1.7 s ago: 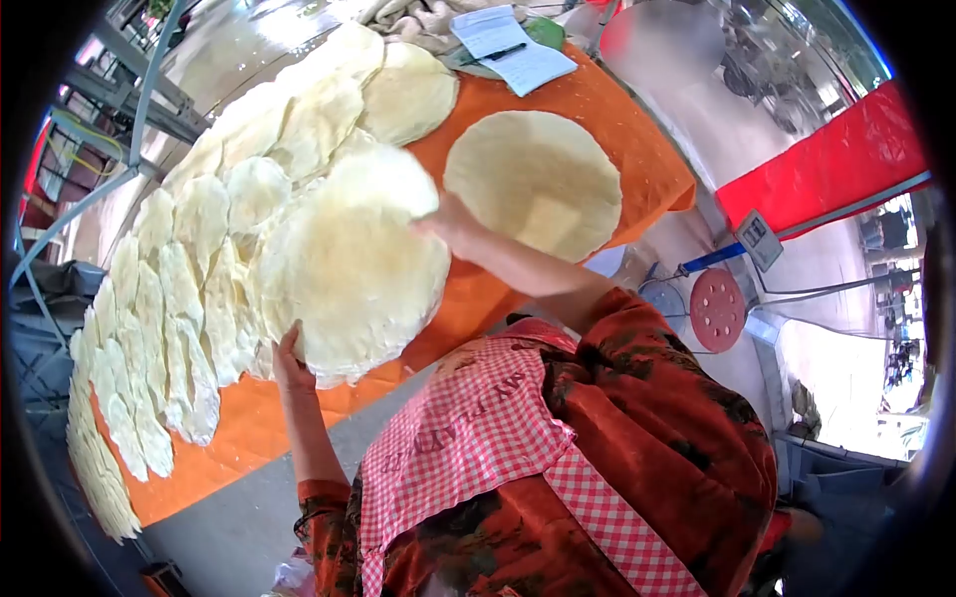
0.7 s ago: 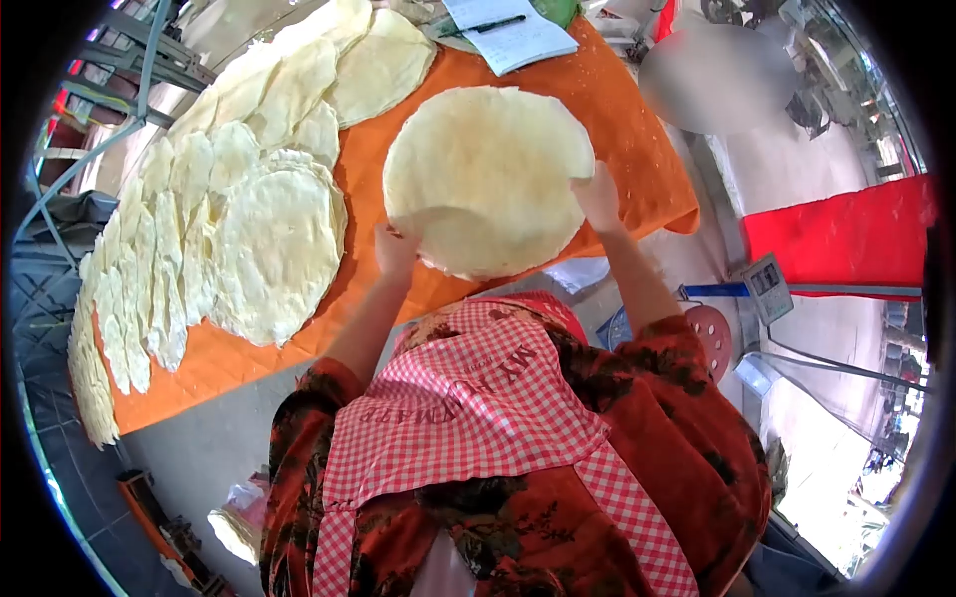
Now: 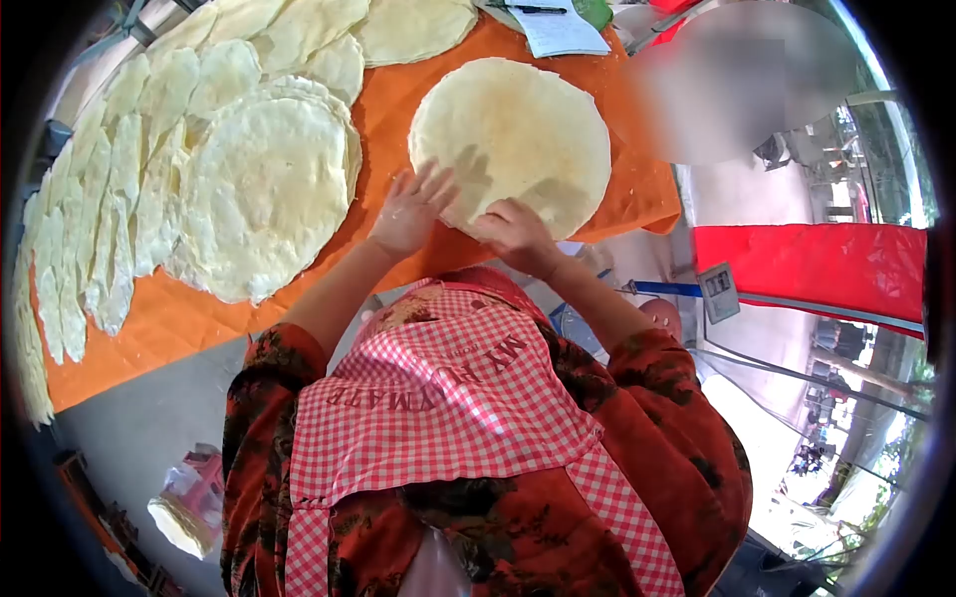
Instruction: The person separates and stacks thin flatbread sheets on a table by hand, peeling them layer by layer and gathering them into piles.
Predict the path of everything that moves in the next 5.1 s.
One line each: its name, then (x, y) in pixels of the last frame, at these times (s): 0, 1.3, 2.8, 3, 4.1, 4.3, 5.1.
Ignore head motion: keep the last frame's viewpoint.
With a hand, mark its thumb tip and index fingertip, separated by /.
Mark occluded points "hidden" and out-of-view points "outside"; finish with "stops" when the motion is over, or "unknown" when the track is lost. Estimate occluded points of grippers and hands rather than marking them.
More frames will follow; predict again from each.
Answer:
thin bunch of round flatbread sheets: (511, 146) (354, 195) stops
thick stack of round flatbread sheets: (269, 194) (269, 185) (270, 194) (275, 194) (261, 221) stops
left hand: (429, 210)/(454, 188) (243, 324)/(250, 320) (238, 344)/(249, 354) (274, 430)/(288, 434) (239, 327)/(241, 297) (244, 323)/(243, 297) (240, 319)/(243, 301)
right hand: (487, 236)/(479, 225) (269, 245)/(270, 241) (281, 258)/(279, 255) (283, 258)/(279, 255) (286, 312)/(263, 295) (281, 306)/(261, 288) (268, 313)/(259, 287)

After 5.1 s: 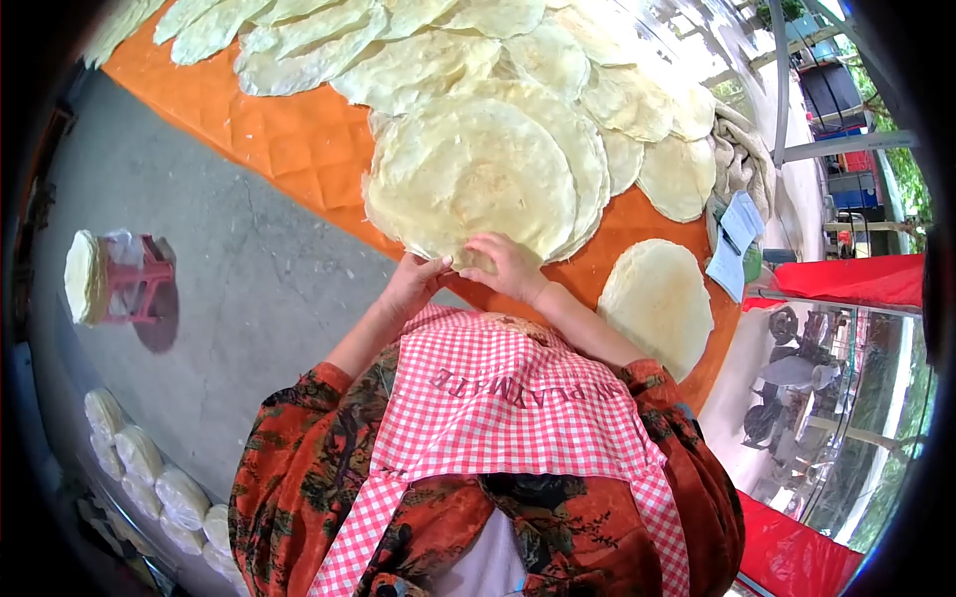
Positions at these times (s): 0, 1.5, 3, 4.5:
thick stack of round flatbread sheets: (471, 176) (508, 51) (550, 100) (522, 161)
left hand: (448, 255)/(450, 239) (430, 251)/(437, 248) (429, 234)/(426, 229) (486, 235)/(489, 232)
right hand: (466, 273)/(470, 245) (553, 94)/(540, 86) (596, 135)/(581, 126) (523, 237)/(520, 220)

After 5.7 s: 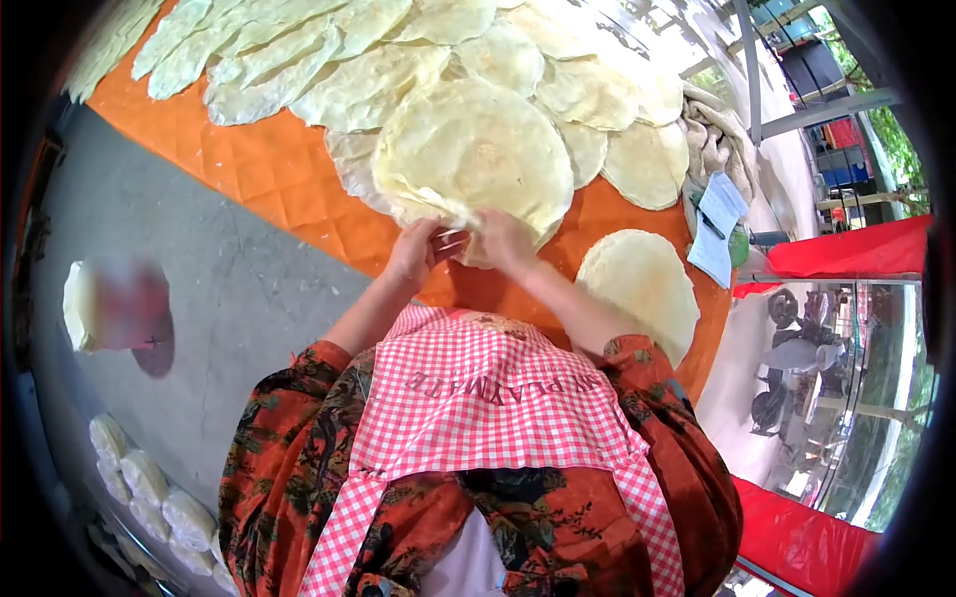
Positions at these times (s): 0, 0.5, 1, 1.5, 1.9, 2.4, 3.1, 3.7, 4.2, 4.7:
thick stack of round flatbread sheets: (474, 157) (479, 160) (501, 92) (481, 150) (479, 153) (479, 154) (477, 158) (476, 162) (481, 157) (502, 61)
left hand: (434, 219)/(445, 219) (430, 248)/(429, 240) (432, 238)/(435, 235) (435, 229)/(438, 224) (438, 226)/(442, 220) (444, 224)/(440, 212) (413, 240)/(400, 232) (423, 236)/(426, 235) (439, 234)/(435, 217) (436, 233)/(430, 221)
right hand: (474, 232)/(478, 215) (500, 228)/(488, 220) (569, 88)/(558, 83) (484, 215)/(483, 213) (467, 231)/(470, 215) (469, 233)/(472, 211) (485, 221)/(477, 217) (477, 240)/(471, 226) (476, 224)/(478, 213) (563, 97)/(565, 104)

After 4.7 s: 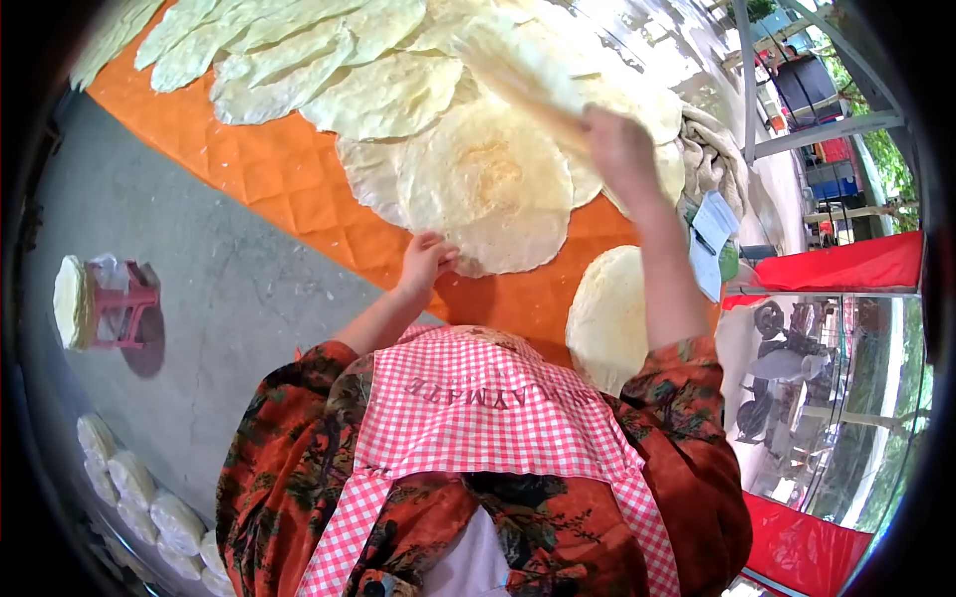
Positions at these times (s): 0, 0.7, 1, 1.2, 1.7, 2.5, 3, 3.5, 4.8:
thick stack of round flatbread sheets: (530, 87) (494, 177) (511, 167) (484, 224) (477, 225) (517, 172) (471, 223) (478, 223) (668, 342)
left hand: (448, 246)/(440, 234) (437, 228)/(446, 226) (382, 201)/(424, 211) (392, 219)/(416, 223) (413, 254)/(418, 240) (366, 181)/(382, 167) (395, 230)/(397, 221) (400, 234)/(396, 215) (614, 284)/(619, 275)
right hand: (587, 127)/(586, 132) (477, 254)/(483, 237) (528, 229)/(520, 225) (482, 312)/(476, 289) (552, 238)/(575, 219) (581, 172)/(580, 164) (560, 234)/(550, 237) (553, 257)/(544, 254) (693, 392)/(695, 379)

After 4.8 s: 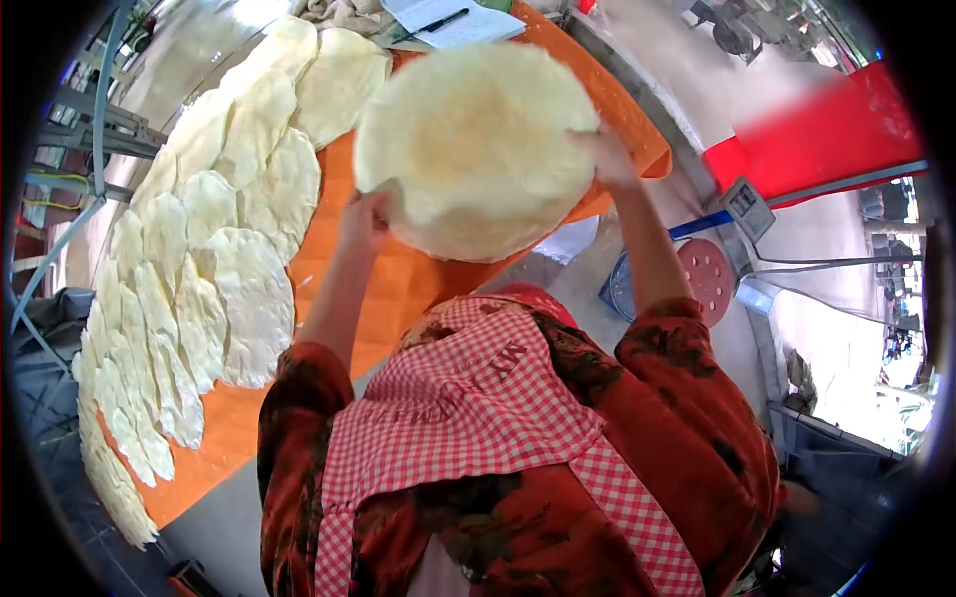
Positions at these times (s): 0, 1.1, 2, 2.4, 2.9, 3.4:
thick stack of round flatbread sheets: (475, 149) (376, 113) stops
bunch of wrinkled flatbread sheets: (194, 321) (194, 321) (224, 310) (119, 302) (183, 234) (139, 160)
left hand: (381, 195)/(378, 183) (233, 406)/(226, 408) (227, 408)/(223, 406) (227, 405)/(224, 403) (207, 378)/(205, 379) (211, 379)/(209, 379)
right hand: (571, 138)/(562, 119) (237, 269)/(240, 268) (236, 250)/(246, 235) (91, 282)/(90, 276) (207, 188)/(214, 171) (126, 121)/(126, 122)

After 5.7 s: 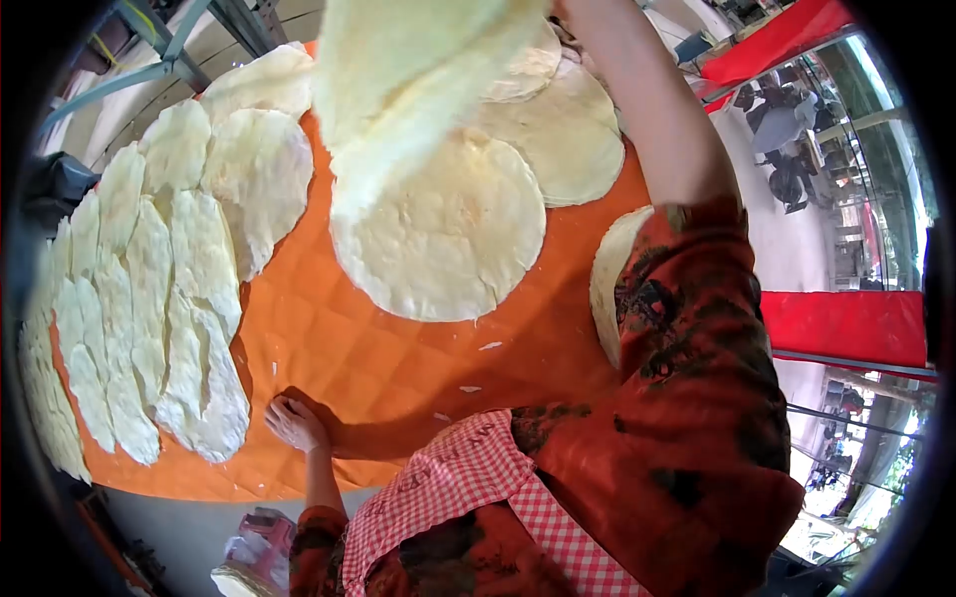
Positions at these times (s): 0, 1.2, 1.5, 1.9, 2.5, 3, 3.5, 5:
bunch of wrinkled flatbread sheets: (418, 75) (362, 208) (398, 325) stops
small bunch of pale flatbread sheets: (565, 137) (565, 137) (565, 137) (549, 130) (539, 100) (529, 126) (404, 205) (424, 316)
left hand: (289, 401)/(285, 401) (291, 408)/(287, 408) (278, 405)/(273, 404) (272, 382)/(266, 384) (267, 379)/(262, 382) (269, 378)/(264, 382) (292, 409)/(314, 395) (401, 428)/(409, 435)
right hand: outside (452, 249)/(468, 196) (498, 354)/(500, 340) (535, 118)/(536, 120) (603, 117)/(607, 118) (587, 117)/(582, 102) (601, 98)/(567, 81) (454, 283)/(458, 267)

